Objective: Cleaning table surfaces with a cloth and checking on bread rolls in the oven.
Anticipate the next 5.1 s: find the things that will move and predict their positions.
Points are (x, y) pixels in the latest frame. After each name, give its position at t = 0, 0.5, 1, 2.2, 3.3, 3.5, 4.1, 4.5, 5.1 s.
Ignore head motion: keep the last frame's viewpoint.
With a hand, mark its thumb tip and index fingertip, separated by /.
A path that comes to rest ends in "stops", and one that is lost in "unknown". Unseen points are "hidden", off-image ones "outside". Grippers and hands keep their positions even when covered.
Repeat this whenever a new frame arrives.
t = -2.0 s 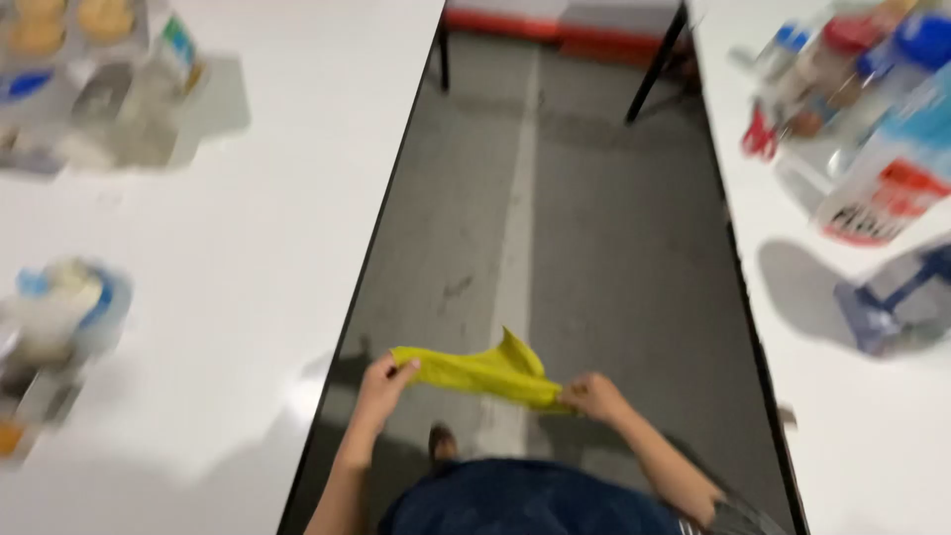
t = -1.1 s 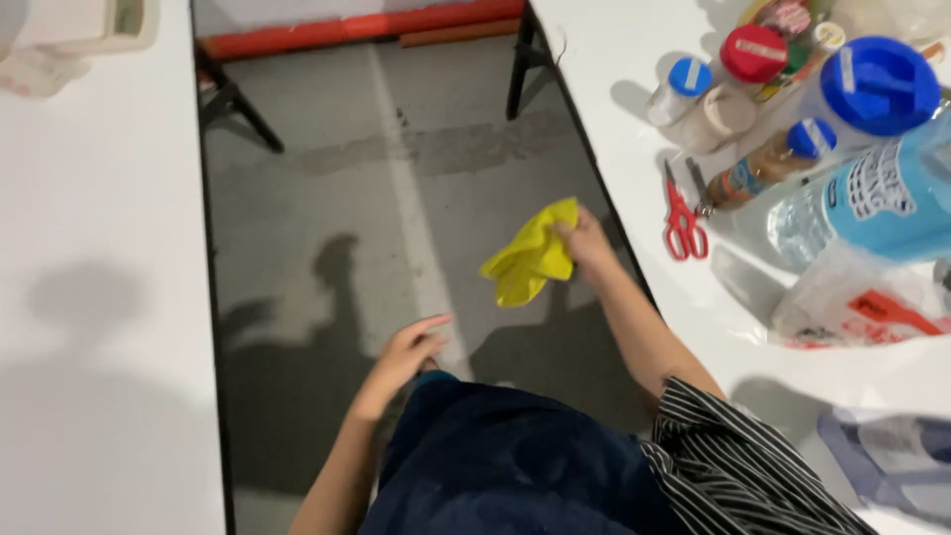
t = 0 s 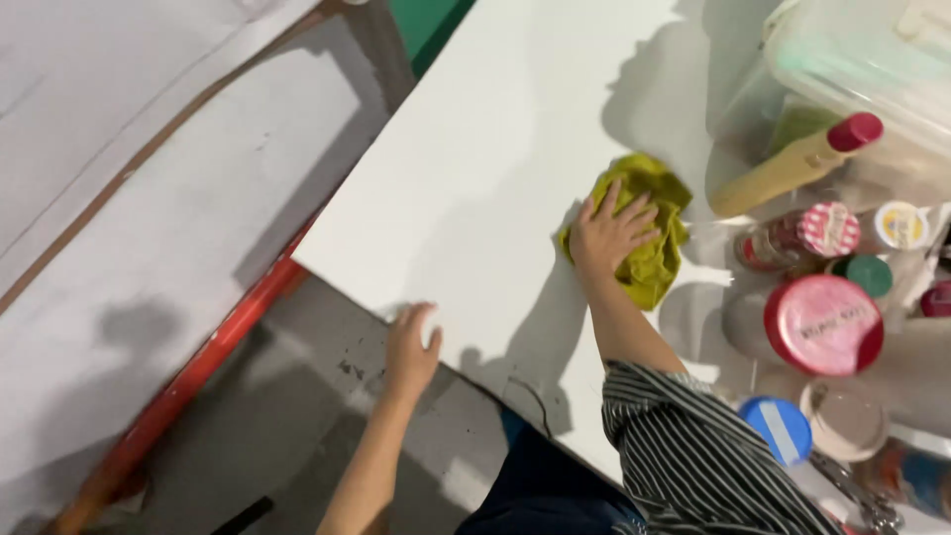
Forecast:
yellow-green cloth: (636, 230) (703, 63) (516, 226) (463, 296) outside outside outside outside outside
left hand: (440, 323)/(436, 301) (410, 220)/(392, 190) (407, 220)/(390, 192) (451, 188)/(463, 176) outside outside outside outside outside
right hand: (588, 199)/(619, 180) (671, 43)/(684, 20) (477, 247)/(480, 210) (422, 301)/(435, 266) outside outside outside outside outside

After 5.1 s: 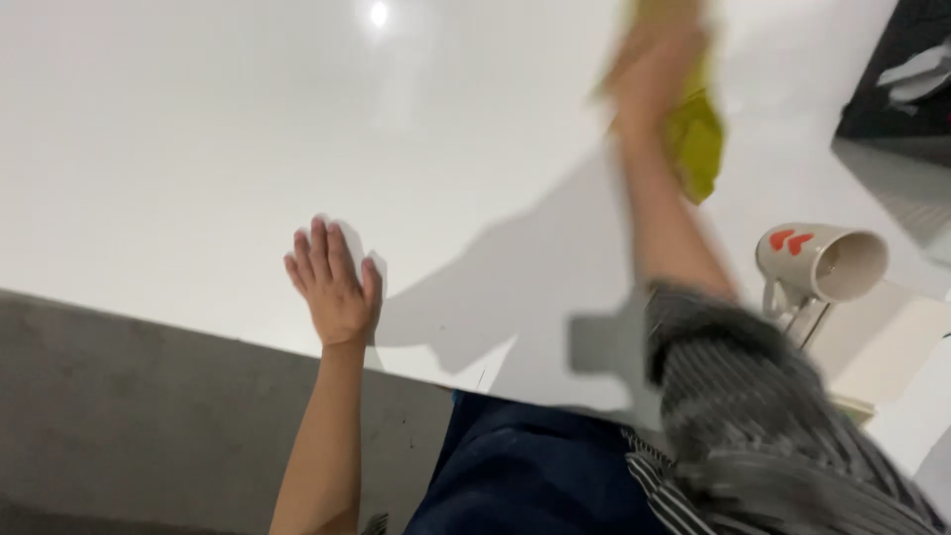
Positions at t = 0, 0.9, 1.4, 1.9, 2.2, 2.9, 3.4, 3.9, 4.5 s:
yellow-green cloth: (676, 104) (564, 252) (561, 201) (542, 202) (557, 221) (576, 284) outside (412, 192) outside
right hand: (595, 137)/(601, 110) (508, 264)/(495, 235) (505, 177)/(500, 137) (498, 171)/(508, 138) (509, 186)/(518, 150) (522, 277)/(518, 246) outside (365, 211)/(333, 179) outside

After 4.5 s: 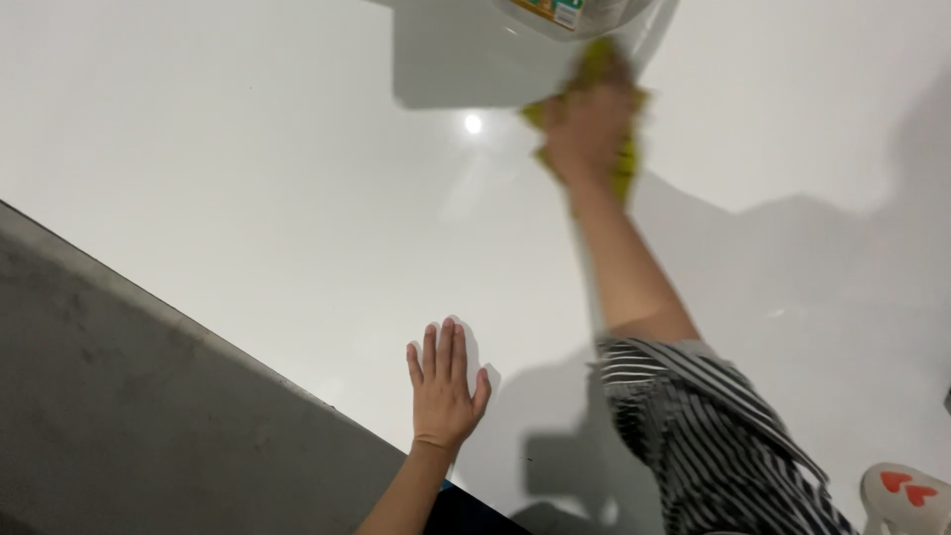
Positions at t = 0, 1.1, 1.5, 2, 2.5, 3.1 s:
yellow-green cloth: (591, 122) (719, 399) (496, 440) (327, 361) (143, 249) outside
left hand: (480, 371)/(455, 327) (490, 369)/(458, 325) (407, 423)/(407, 392) (210, 525)/(205, 511) (216, 466)/(223, 465) (100, 426)/(108, 420)
right hand: (552, 105)/(581, 93) (660, 370)/(701, 335) (444, 453)/(433, 404) (295, 387)/(271, 338) (107, 275)/(75, 239) outside

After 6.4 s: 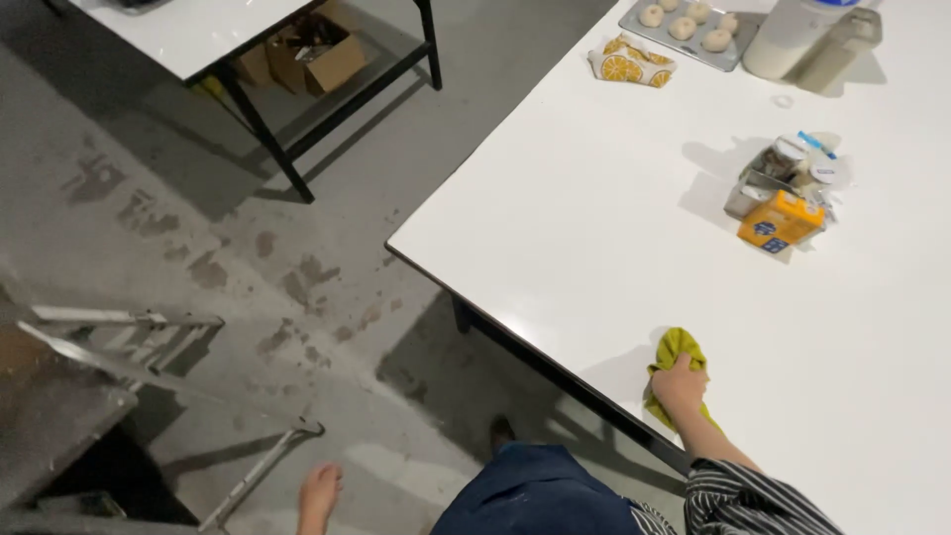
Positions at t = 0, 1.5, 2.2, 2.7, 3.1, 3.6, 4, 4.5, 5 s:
yellow-green cloth: (678, 377) (512, 251) (291, 171) (265, 182) (339, 152) (419, 115) (445, 84) (483, 84) (473, 66)
left hand: (336, 462)/(339, 463) (289, 180)/(293, 189) (242, 147)/(254, 161) (222, 116)/(239, 127) (278, 76)/(287, 87) (365, 17)/(365, 26) outside outside outside
right hand: (659, 362)/(684, 347) (465, 176)/(481, 176) (250, 92)/(254, 99) (218, 88)/(221, 96) (318, 66)/(320, 70) (411, 17)/(406, 25) outside outside outside

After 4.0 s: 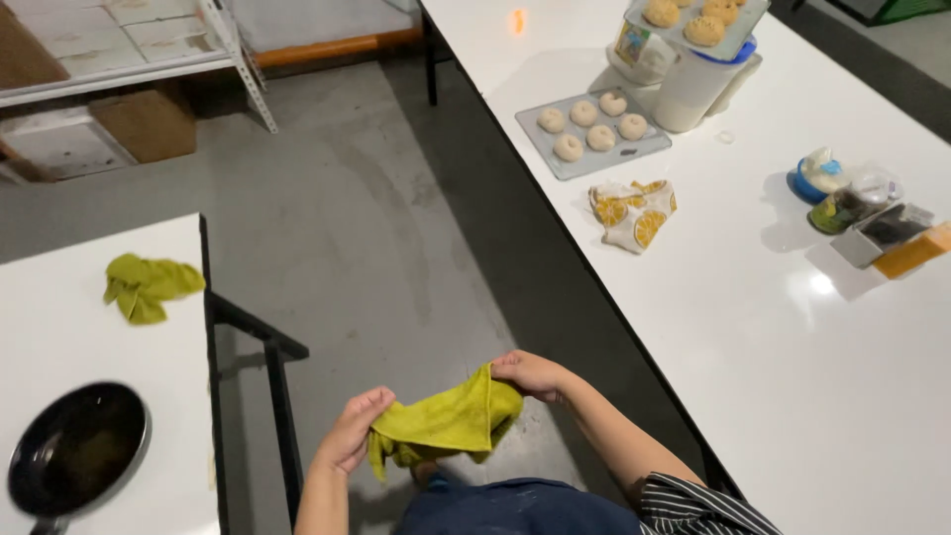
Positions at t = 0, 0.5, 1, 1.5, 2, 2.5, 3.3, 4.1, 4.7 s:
yellow-green cloth: (446, 419) (456, 360) (376, 339) (424, 328) (437, 337) (479, 301) (458, 191) (492, 84) (492, 84)
yellow-green cloth: (150, 284) (150, 284) (150, 284) (132, 315) (311, 241) (367, 270) (339, 200) (595, 226) (861, 340)
left hand: (389, 397)/(394, 408) (430, 295)/(441, 302) (312, 303)/(309, 315) (158, 286)/(104, 308) (307, 220)/(305, 236) (375, 244)/(363, 264) (343, 172)/(344, 190) (526, 192)/(543, 199) (635, 242)/(649, 222)
right hand: (488, 372)/(478, 385) (448, 292)/(444, 288) (394, 277)/(395, 282) (384, 285)/(391, 288) (427, 284)/(432, 289) (462, 250)/(470, 255) (452, 90)/(456, 96) (608, 196)/(634, 202) (846, 329)/(859, 318)

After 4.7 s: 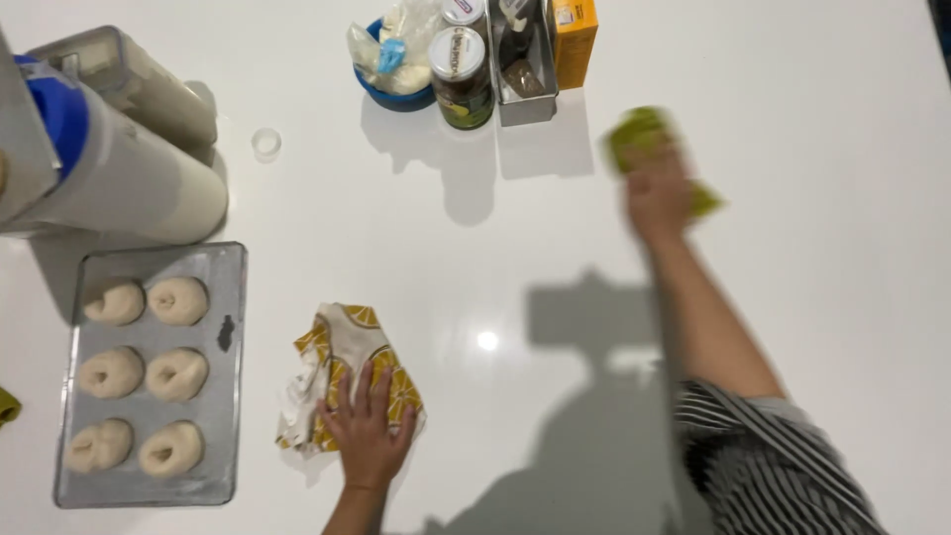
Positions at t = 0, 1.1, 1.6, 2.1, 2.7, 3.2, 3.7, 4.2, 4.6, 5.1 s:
yellow-green cloth: (654, 156) (541, 426) (515, 426) (515, 426) (515, 426) (515, 426) (515, 426) (515, 426) (515, 426) hidden
small orange box: (574, 39) (574, 39) (574, 39) (574, 39) (574, 39) (574, 39) (564, 32) (571, 30) outside outside
left hand: (408, 409)/(383, 371) (417, 386)/(394, 355) unknown
right hand: (640, 173)/(631, 146) (534, 480)/(522, 451) unknown

